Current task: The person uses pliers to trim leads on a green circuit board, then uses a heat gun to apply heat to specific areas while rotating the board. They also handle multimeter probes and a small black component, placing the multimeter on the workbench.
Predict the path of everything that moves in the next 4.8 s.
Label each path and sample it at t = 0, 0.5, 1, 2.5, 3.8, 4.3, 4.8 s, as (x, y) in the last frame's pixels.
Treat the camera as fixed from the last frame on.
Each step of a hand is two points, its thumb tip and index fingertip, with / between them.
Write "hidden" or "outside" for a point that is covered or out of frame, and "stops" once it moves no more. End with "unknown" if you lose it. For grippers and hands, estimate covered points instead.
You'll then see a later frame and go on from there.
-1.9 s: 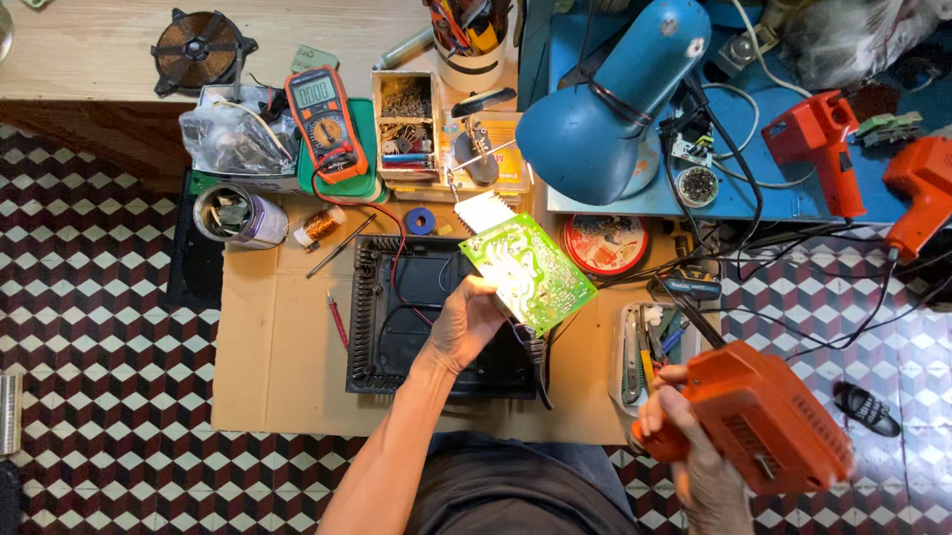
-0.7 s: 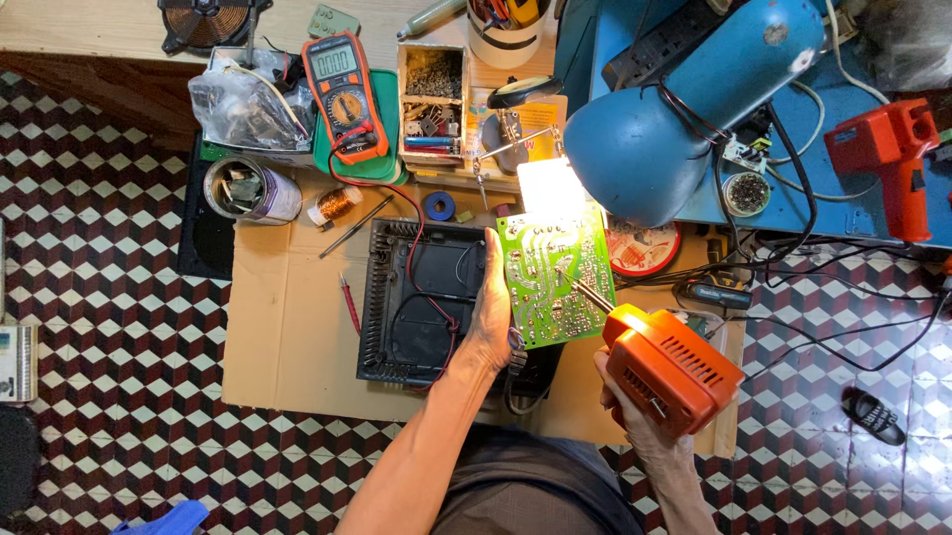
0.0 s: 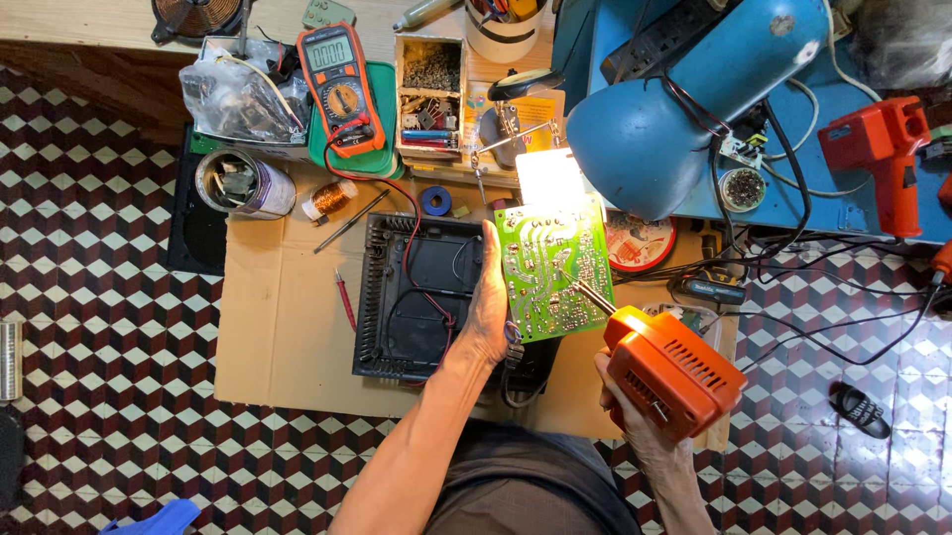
orange soldering gun: (669, 374) (665, 373) (668, 372) (681, 364) stops
left hand: (486, 226)/(551, 221) (487, 229)/(555, 224) (486, 228)/(555, 225) (493, 231)/(555, 230) (507, 230)/(561, 235) (505, 230)/(553, 234) (508, 231)/(562, 237)
right hand: (602, 365)/(605, 364) (598, 363)/(601, 369) (601, 364)/(603, 363) (611, 365)/(614, 355) (619, 365)/(624, 361) stops

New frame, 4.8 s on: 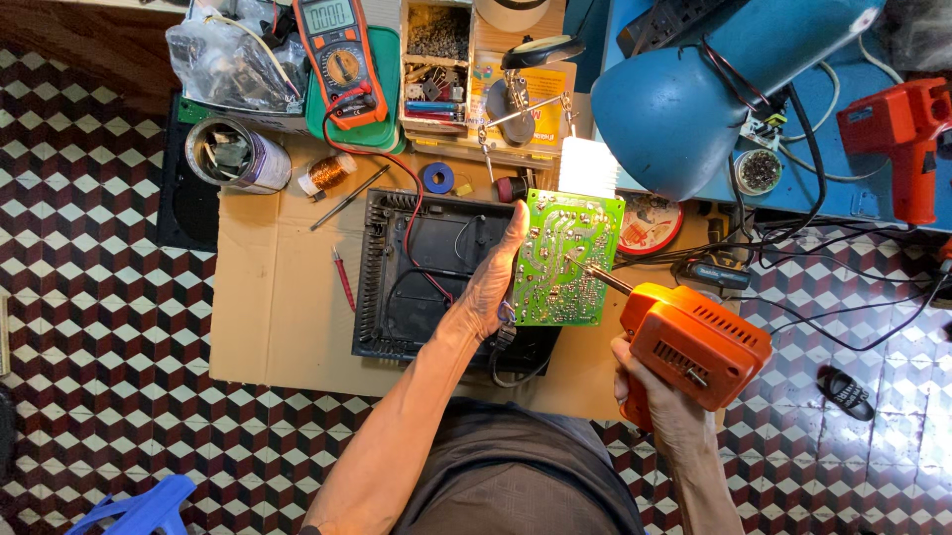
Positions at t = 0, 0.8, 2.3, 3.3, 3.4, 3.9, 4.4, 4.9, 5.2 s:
green circuit board with heatsink: (568, 253) (557, 254) (606, 293) (657, 331) (660, 332) (626, 313) (634, 314) (618, 304) (597, 292)
orange soldering gun: (690, 346) (732, 401) (701, 367) stops
left hand: (514, 209)/(568, 216) (504, 207)/(561, 217) (615, 300)/(599, 279) (623, 310)/(632, 286) (624, 312)/(633, 287) (604, 325)/(608, 304) (603, 331)/(608, 296) (598, 319)/(605, 295) (573, 307)/(587, 285)
right hand: (621, 349)/(622, 347) (676, 383)/(696, 372) (599, 335)/(602, 290) (727, 336)/(660, 293) (730, 337)/(660, 297) (631, 334)/(598, 306) (657, 332)/(611, 309) (611, 333)/(602, 302) (546, 325)/(625, 287)

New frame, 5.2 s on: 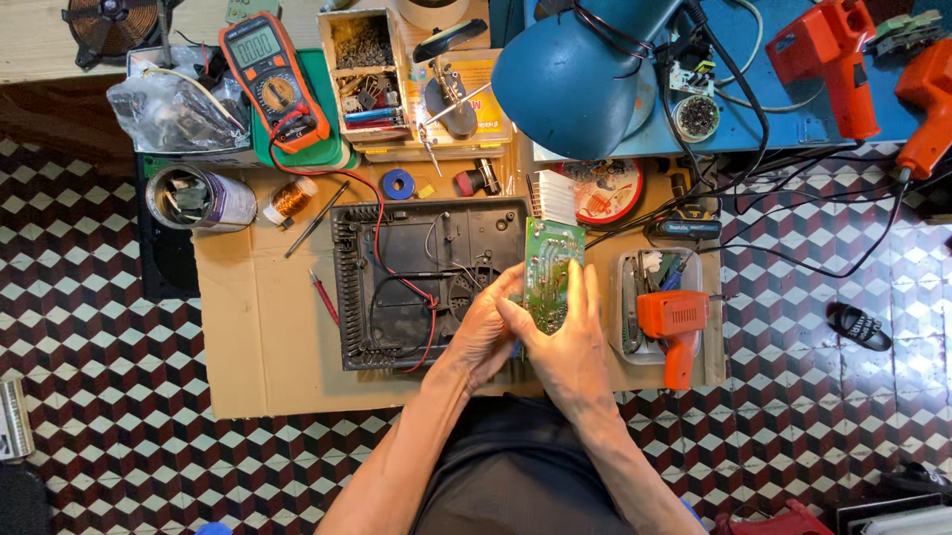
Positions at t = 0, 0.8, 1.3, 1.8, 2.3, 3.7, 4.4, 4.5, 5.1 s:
green circuit board with heatsink: (552, 267) (538, 235) (537, 230) (539, 237) (533, 240) (516, 247) (517, 248) (516, 248) (514, 240)
orange soldering gun: (672, 321) (672, 321) (674, 324) (683, 322) (721, 314) (602, 272) (603, 268) (602, 267) (607, 259)
left hand: (530, 287)/(545, 263) (499, 257)/(536, 230) (498, 223)/(561, 205) (515, 219)/(556, 211) (507, 220)/(556, 214) (493, 235)/(523, 234) (492, 236)/(521, 235) (493, 235)/(522, 234) (484, 231)/(522, 221)
right hand: (502, 308)/(580, 259) (503, 268)/(572, 231) (665, 347)/(712, 340) (680, 357)/(711, 334) (642, 314)/(655, 299) (552, 290)/(556, 288) (553, 288)/(558, 285) (552, 288)/(558, 283) (560, 284)/(563, 286)

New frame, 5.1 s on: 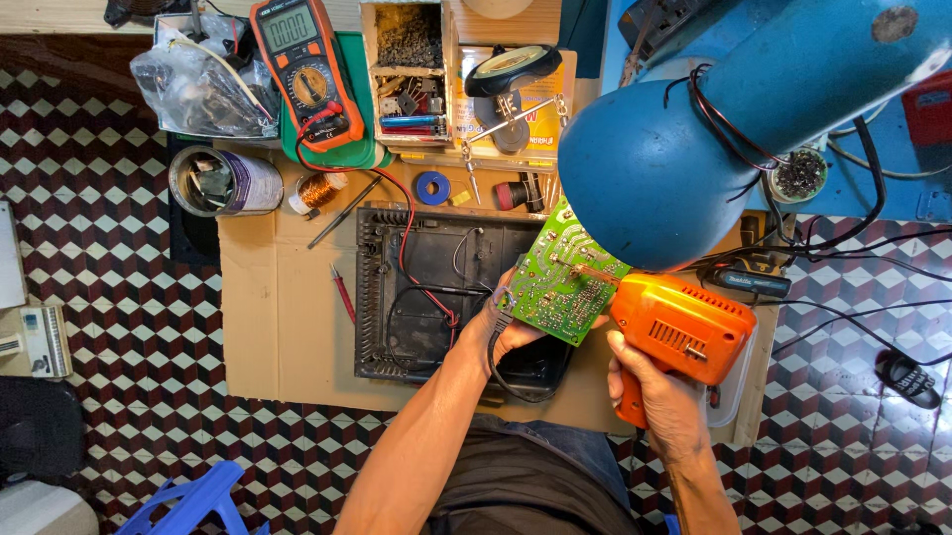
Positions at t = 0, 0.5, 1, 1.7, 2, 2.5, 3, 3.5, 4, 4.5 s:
green circuit board with heatsink: (565, 272) (563, 269) (565, 268) (568, 268) (557, 264) (559, 263) (550, 264) (573, 248) (547, 226) (547, 226)
orange soldering gun: (677, 331) (676, 326) (682, 320) (687, 319) (684, 319) (765, 387) (716, 365) (718, 376) stops
small black component: hidden hidden hidden hidden hidden hidden hidden (476, 236) (453, 245) (392, 361)
left hand: (532, 258)/(578, 249) (540, 251)/(580, 248) (541, 247)/(588, 250) (527, 257)/(583, 246) (535, 245)/(585, 246) (535, 243)/(584, 243) (500, 244)/(532, 239) (466, 249)/(482, 246) (444, 265)/(461, 238) (394, 383)/(393, 349)
right hand: (613, 339)/(615, 337) (615, 337)/(619, 348) (625, 334)/(633, 337) (625, 331)/(628, 334) (626, 333)/(620, 324) (709, 370)/(720, 360) (696, 388)/(743, 390) (702, 405)/(761, 400) (710, 425)/(770, 428) (563, 364)/(570, 332)

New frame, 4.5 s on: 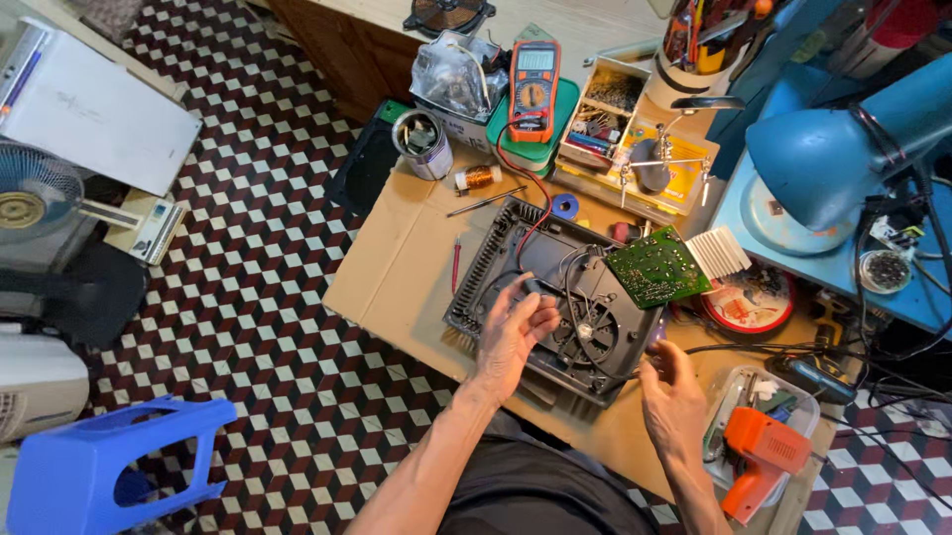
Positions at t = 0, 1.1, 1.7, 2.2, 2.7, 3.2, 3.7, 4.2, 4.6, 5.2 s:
small black component: (531, 285) (389, 238) (343, 202) (465, 172) (518, 197) stops
red multimeter probe: (455, 265) (455, 265) (450, 266) (511, 279) (536, 253) (533, 256) (534, 254) (525, 254) (529, 245) (527, 242)
black multimeter probe: hidden (539, 286) (449, 251) (525, 266) (556, 255) (553, 260) (553, 258) (559, 252) (541, 246) (538, 237)
left hand: (529, 298)/(530, 281) (385, 236)/(394, 239) (336, 203)/(352, 206) (454, 178)/(474, 168) (498, 197)/(522, 188) (500, 205)/(520, 194) (502, 202)/(522, 192) (512, 214)/(521, 195) (513, 216)/(520, 201) (514, 208)/(519, 193)
right hand: (645, 365)/(658, 345) (529, 288)/(519, 299) (444, 263)/(453, 268) (500, 287)/(496, 292) (535, 261)/(528, 263) (533, 267)/(527, 265) (535, 266)/(529, 263) (550, 260)/(552, 246) (536, 244)/(531, 232) (537, 238)/(532, 229)

